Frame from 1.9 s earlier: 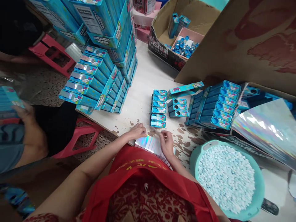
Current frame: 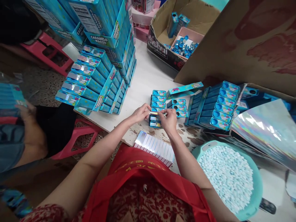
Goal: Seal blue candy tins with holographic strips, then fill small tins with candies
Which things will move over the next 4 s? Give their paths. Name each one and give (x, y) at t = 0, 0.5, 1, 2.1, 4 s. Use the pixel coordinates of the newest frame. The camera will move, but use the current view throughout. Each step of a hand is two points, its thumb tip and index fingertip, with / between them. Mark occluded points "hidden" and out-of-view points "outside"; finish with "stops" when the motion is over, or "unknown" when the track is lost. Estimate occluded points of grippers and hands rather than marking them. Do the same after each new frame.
right hand: (159, 112)/(160, 113) (162, 109)/(163, 107) (151, 136)/(150, 134) (149, 136)/(149, 138) (144, 135)/(142, 131)

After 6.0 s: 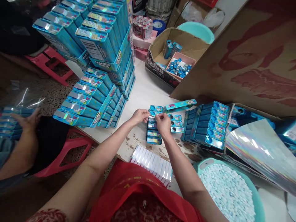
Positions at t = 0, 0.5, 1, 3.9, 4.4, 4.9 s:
left hand: (151, 115)/(150, 116) (149, 112)/(150, 109) (148, 125)/(150, 120) (148, 167)/(148, 163) (144, 154)/(143, 151) (147, 157)/(146, 154)
right hand: (156, 115)/(157, 117) (158, 113)/(161, 110) (161, 113)/(162, 110) unknown

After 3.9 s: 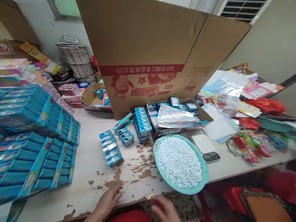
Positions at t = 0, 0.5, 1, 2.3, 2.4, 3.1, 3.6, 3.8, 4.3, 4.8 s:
full holographic sticker sheet: (176, 117) (175, 118) (173, 118) (108, 168) (113, 174) outside outside outside (115, 211) (113, 213)
left hand: (120, 192)/(122, 189) (111, 183)/(113, 182) (115, 183)/(117, 182) (79, 179)/(83, 173) (72, 182)/(75, 173) outside outside outside (94, 208)/(101, 195) (66, 209)/(87, 204)

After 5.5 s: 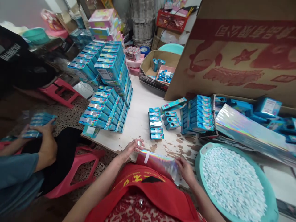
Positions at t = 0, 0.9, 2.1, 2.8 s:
full holographic sticker sheet: (158, 165) (157, 150) stops
holographic strip: hidden (151, 128) (154, 117) (151, 109)
left hand: (136, 140)/(143, 142) (149, 124)/(148, 123) (152, 117)/(149, 119) (147, 109)/(148, 108)
right hand: (175, 159)/(176, 161) (152, 128)/(151, 129) (156, 117)/(158, 115) (155, 107)/(155, 108)

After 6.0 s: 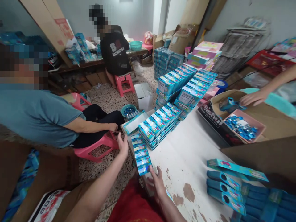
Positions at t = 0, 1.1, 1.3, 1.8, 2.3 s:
nested empty blue display trays: (135, 123) (170, 173) (186, 146) (197, 131) (197, 131)
empty blue display tray: (237, 170) (237, 170) (237, 170) (243, 168) (196, 128)
left hand: (126, 135)/(122, 132) (158, 162)/(156, 160) (176, 150)/(174, 151) (226, 164)/(232, 160) (190, 134)/(188, 130)

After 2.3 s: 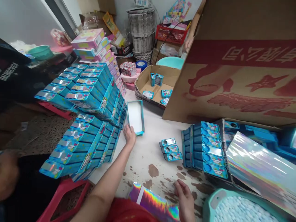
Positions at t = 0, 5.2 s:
stacked trays of blue candy tins: (206, 149) (139, 156)
left hand: (131, 128)/(129, 124) (133, 152)/(140, 152)

